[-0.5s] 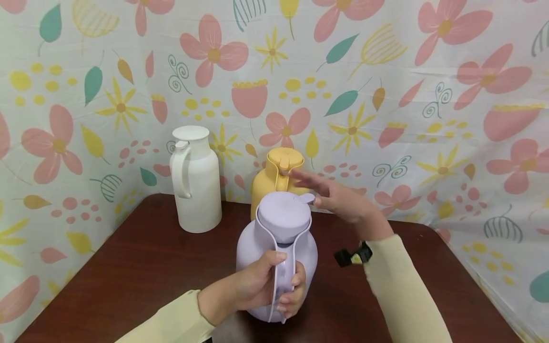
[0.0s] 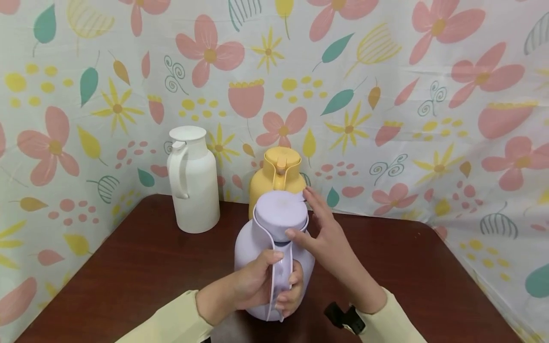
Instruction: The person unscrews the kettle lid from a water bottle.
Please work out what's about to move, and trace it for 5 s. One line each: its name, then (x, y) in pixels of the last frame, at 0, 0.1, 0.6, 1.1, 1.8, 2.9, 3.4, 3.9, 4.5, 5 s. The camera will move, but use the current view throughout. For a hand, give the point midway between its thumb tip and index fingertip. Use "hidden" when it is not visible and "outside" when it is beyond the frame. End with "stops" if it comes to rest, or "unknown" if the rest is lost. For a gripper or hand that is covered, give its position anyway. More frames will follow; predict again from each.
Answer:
right hand: (303, 209) (301, 208) (294, 204) (293, 202) (298, 194) (298, 209) (296, 208) (297, 204) (303, 203) (296, 207)

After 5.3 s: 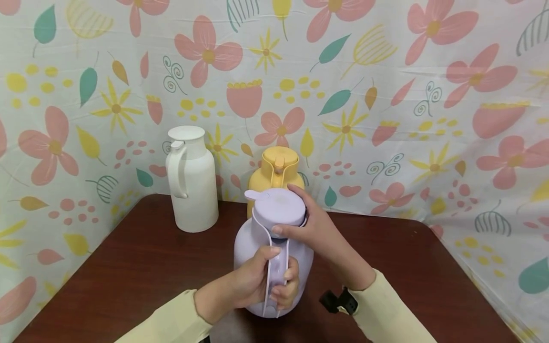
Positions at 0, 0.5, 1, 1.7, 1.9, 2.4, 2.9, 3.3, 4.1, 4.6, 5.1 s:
purple screw lid: (280, 210) (280, 210) (281, 210) (281, 208) (282, 205) (285, 198) (301, 188) (320, 187) (348, 211) (361, 236) (358, 258)
right hand: (291, 204) (288, 205) (288, 205) (289, 202) (289, 199) (293, 188) (309, 178) (327, 176) (361, 199) (371, 227) (370, 252)

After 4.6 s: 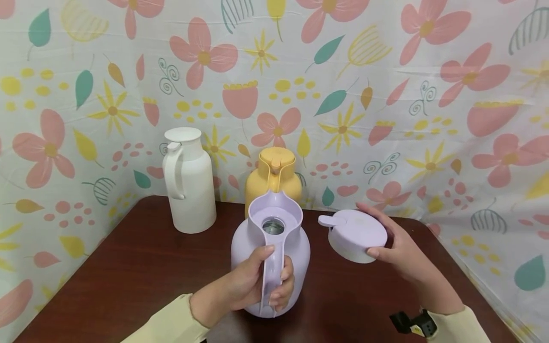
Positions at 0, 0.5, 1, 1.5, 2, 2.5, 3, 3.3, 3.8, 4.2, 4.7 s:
purple screw lid: (357, 235) (354, 257) (363, 264) (367, 268) (361, 273) (351, 283) (335, 290) (334, 291) stops
left hand: (286, 265) (287, 266) (287, 266) (288, 266) (287, 266) (287, 266) (287, 266) (287, 266) (282, 273) (288, 292) (297, 306)
right hand: (367, 225) (366, 251) (376, 257) (373, 254) (362, 262) (346, 271) (337, 282) (339, 288) (341, 289) (348, 289) (351, 291)

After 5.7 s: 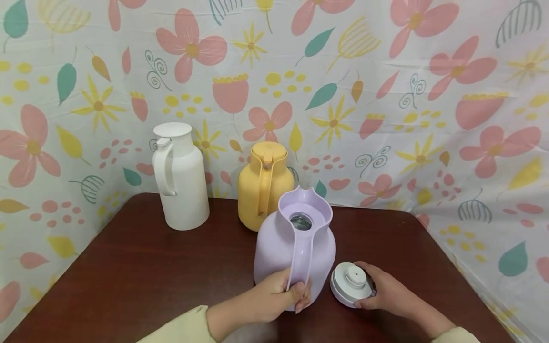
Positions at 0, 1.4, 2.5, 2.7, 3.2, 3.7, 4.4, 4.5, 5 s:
purple thermos jug: (296, 248) (331, 220) (340, 201) (341, 200) (342, 199) stops
purple screw lid: (351, 284) (376, 263) (380, 236) (379, 233) (377, 223) stops
left hand: (311, 295) (354, 242) (375, 218) (375, 216) (376, 214) (376, 213) stops
right hand: (363, 284) (390, 262) (391, 239) (392, 234) (391, 229) (393, 226) stops

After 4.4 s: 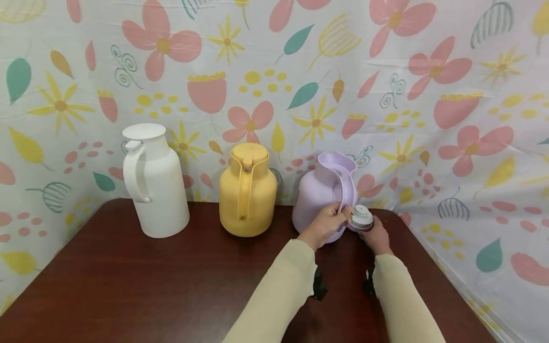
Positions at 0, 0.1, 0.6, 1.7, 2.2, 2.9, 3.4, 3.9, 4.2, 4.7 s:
left hand: (360, 212) (360, 212) (362, 211) (316, 208) (265, 222) (218, 183) (226, 181) (232, 179) stops
right hand: (376, 224) (376, 224) (377, 224) (382, 194) (362, 201) (297, 184) (282, 180) (276, 179) stops

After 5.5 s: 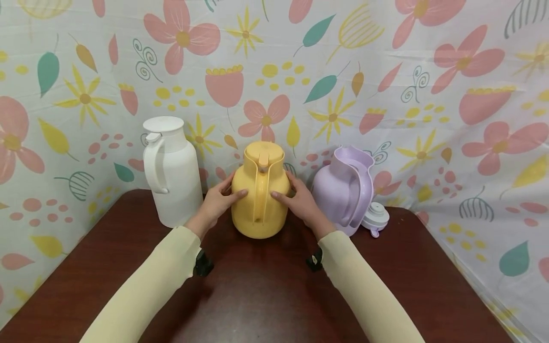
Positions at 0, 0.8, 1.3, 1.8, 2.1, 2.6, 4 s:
yellow thermos jug: (260, 191) (259, 211) (259, 223) (258, 234) (256, 241) (256, 246) (253, 250)
left hand: (249, 180) (245, 201) (243, 213) (241, 226) (239, 233) (238, 239) (257, 240)
right hand: (289, 181) (289, 202) (290, 215) (290, 227) (290, 234) (289, 239) (288, 242)

